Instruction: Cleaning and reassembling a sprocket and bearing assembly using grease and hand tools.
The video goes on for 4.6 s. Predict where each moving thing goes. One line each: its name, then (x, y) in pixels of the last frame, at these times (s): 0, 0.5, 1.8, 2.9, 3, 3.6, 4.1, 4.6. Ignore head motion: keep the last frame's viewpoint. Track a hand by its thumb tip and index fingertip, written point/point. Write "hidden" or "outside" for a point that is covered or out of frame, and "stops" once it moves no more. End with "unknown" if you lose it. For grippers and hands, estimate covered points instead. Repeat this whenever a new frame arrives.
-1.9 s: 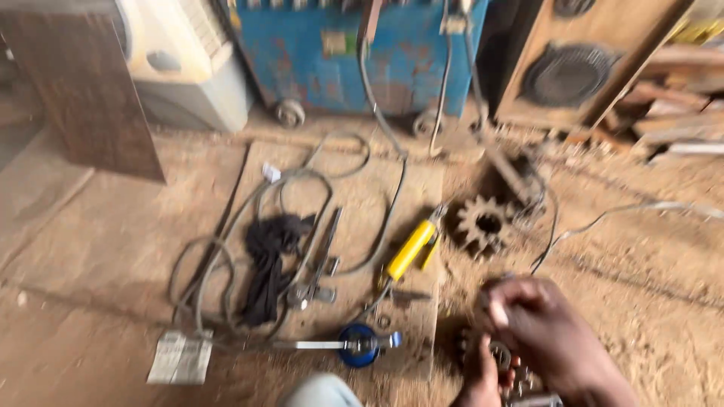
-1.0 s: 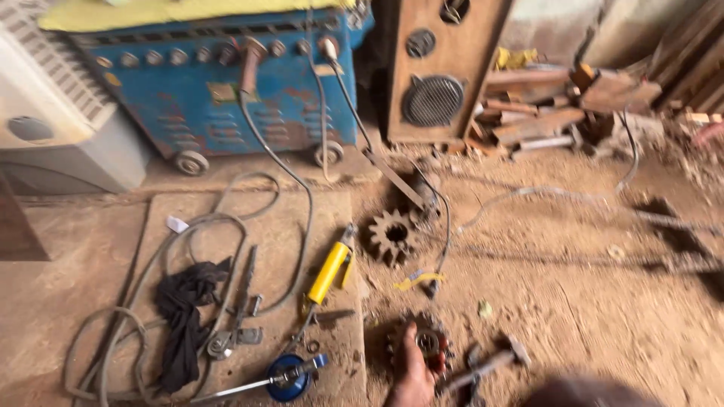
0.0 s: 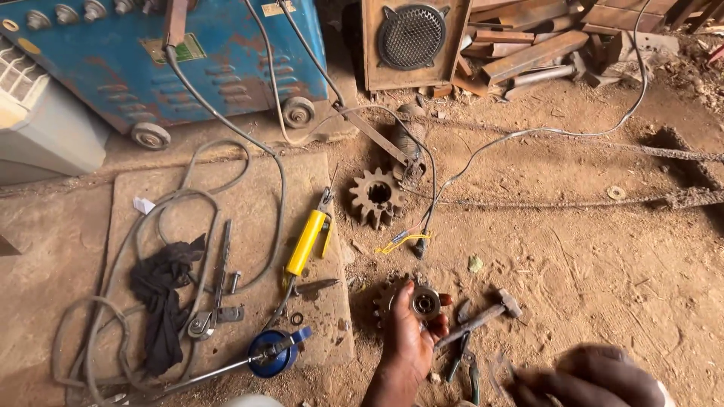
round metal bearing: (424, 303) (432, 305) (440, 304) (445, 305) (444, 304) (430, 310) (393, 325) (364, 339)
dark steel punch: (317, 286) (317, 286) (317, 286) (317, 286) (317, 286) (317, 286) (317, 286) (313, 300)
left hand: (410, 285)/(424, 291) (415, 290)/(440, 296) (433, 304)/(443, 296) (437, 303)/(448, 294) (431, 304)/(451, 292) (428, 314)/(417, 296) (391, 334)/(385, 344) (377, 338)/(375, 339)
right hand: (513, 374)/(522, 382) (482, 329)/(478, 319) (458, 312)/(454, 301) (460, 310)/(451, 290) (457, 307)/(448, 288) (443, 310)/(431, 301) (398, 322)/(398, 317) (333, 299)/(325, 285)

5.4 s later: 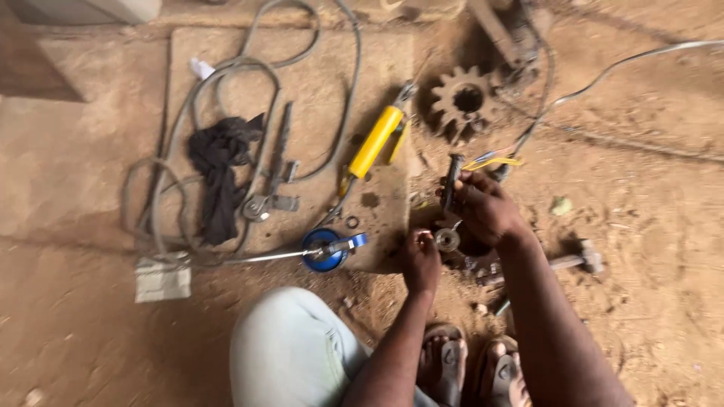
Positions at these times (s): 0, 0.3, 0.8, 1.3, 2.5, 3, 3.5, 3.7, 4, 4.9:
round metal bearing: (447, 240) (442, 234) (446, 226) (448, 225) (451, 224) stops
dark steel punch: (451, 183) (479, 207) (452, 216) (447, 224) (443, 220) (458, 214) (458, 211) (455, 218) (450, 219) (439, 215)
left hand: (427, 235)/(429, 233) (429, 241)/(424, 228) (440, 229)/(434, 218) (442, 229)/(438, 218) (442, 225)/(444, 215) (447, 231)/(443, 217) (453, 232)/(444, 218) stops
right hand: (460, 184)/(455, 176) (488, 207)/(493, 202) (471, 218)/(477, 195) (468, 221)/(462, 215) (453, 224)/(455, 209) (472, 217)/(478, 201) (476, 218)/(486, 199) (471, 223)/(475, 205) (468, 223)/(470, 208) (461, 219)/(460, 201)

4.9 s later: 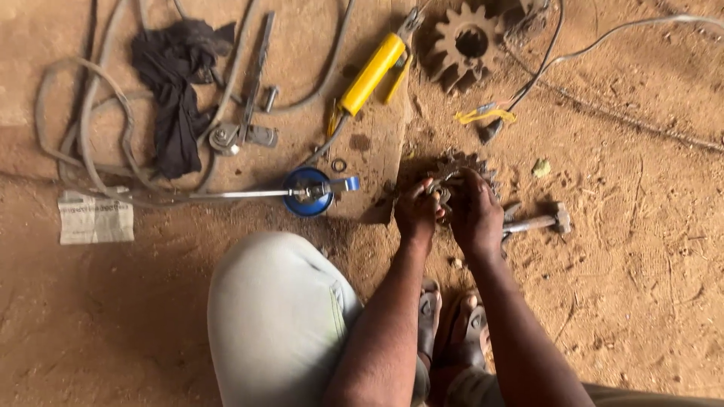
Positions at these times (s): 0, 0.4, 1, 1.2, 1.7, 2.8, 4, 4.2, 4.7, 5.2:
dark steel punch: (456, 183) (454, 182) (457, 189) (454, 195) (455, 195) (452, 195) (466, 198) (514, 189) (494, 183) (494, 189)
left hand: (435, 196)/(428, 181) (437, 195)/(430, 178) (432, 196)/(431, 178) (430, 198)/(429, 180) (428, 195)/(426, 181) (422, 199)/(424, 177) (425, 184)/(432, 177) (438, 195)/(432, 181) (449, 198)/(432, 179) (439, 182)/(444, 187)
right hand: (457, 188)/(461, 169) (455, 184)/(454, 172) (458, 187)/(461, 173) (457, 191)/(454, 182) (456, 198)/(460, 183) (450, 199)/(459, 183) (456, 197)/(457, 191) (505, 187)/(537, 172) (478, 196)/(497, 183) (479, 198)/(479, 185)

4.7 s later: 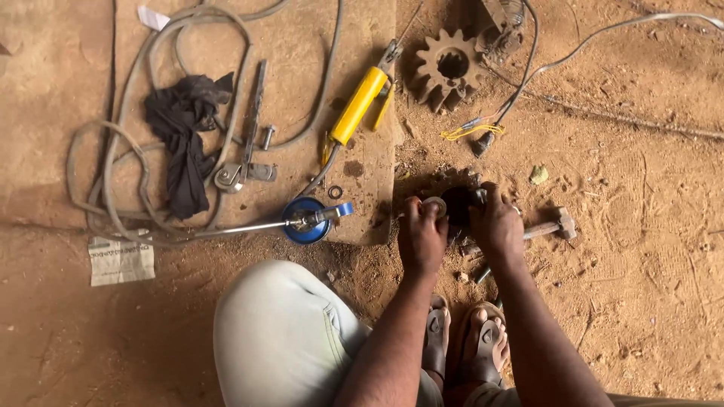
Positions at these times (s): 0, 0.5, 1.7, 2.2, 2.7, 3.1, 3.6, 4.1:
round metal bearing: (433, 208) (436, 205) (359, 159) (383, 174) (403, 175) (413, 181) (514, 247) (508, 246)
dark steel punch: (478, 196) (477, 201) (387, 206) (425, 223) stops
left hand: (444, 212)/(425, 195) (432, 198)/(440, 201) (343, 143)/(346, 156) (375, 161)/(369, 171) (393, 179)/(393, 176) (410, 189)/(410, 179) (506, 246)/(508, 243) (496, 244)/(493, 244)
right hand: (474, 207)/(491, 192) (474, 209)/(474, 196) (375, 204)/(375, 193) (390, 190)/(386, 145) (415, 193)/(407, 153) (433, 207)/(423, 163) (519, 260)/(513, 225) (519, 259)/(507, 227)

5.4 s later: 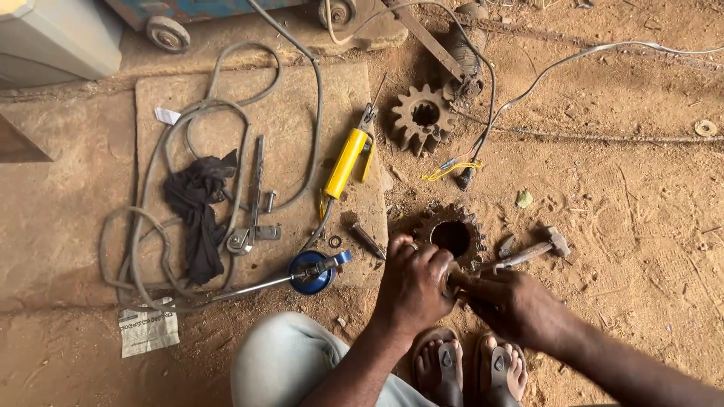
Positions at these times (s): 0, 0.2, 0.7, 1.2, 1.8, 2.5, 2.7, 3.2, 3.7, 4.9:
round metal bearing: (450, 280) (455, 307) (355, 218) (354, 225) (373, 227) (429, 278) (427, 278) (423, 278) (416, 265) (415, 269)
dark steel punch: (366, 240) (366, 240) (366, 240) (390, 212) (310, 254) (433, 275) (436, 260) (439, 254) (441, 246) (449, 249)
left hand: (464, 281)/(448, 262) (457, 334)/(449, 310) (372, 226)/(362, 211) (366, 226)/(358, 215) (387, 227)/(370, 215) (419, 265)/(430, 261) (417, 274)/(428, 265) (425, 274)/(428, 260) (409, 267)/(417, 244) (412, 275)/(417, 252)
right hand: (469, 297)/(450, 275) (480, 303)/(463, 303) (392, 246)/(390, 241) (408, 213)/(409, 200) (396, 220)/(401, 192) (452, 288)/(447, 286) (443, 287)/(444, 286) (454, 290)/(443, 282) (475, 269)/(473, 279) (451, 268)/(454, 280)

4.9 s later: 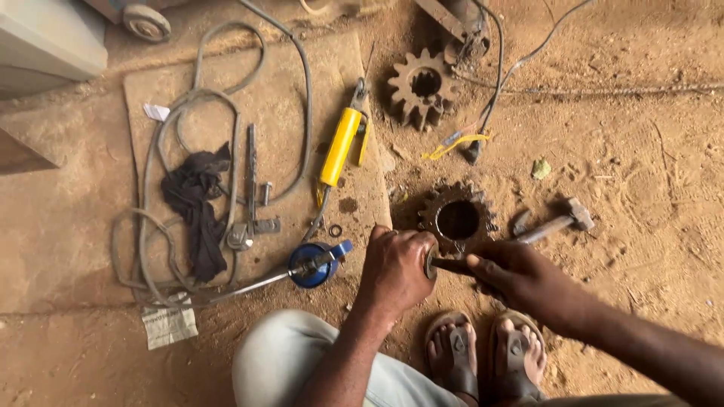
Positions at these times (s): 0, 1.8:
left hand: (428, 267)/(432, 243) (434, 255)/(437, 222)
right hand: (469, 261)/(474, 271) (484, 267)/(477, 273)

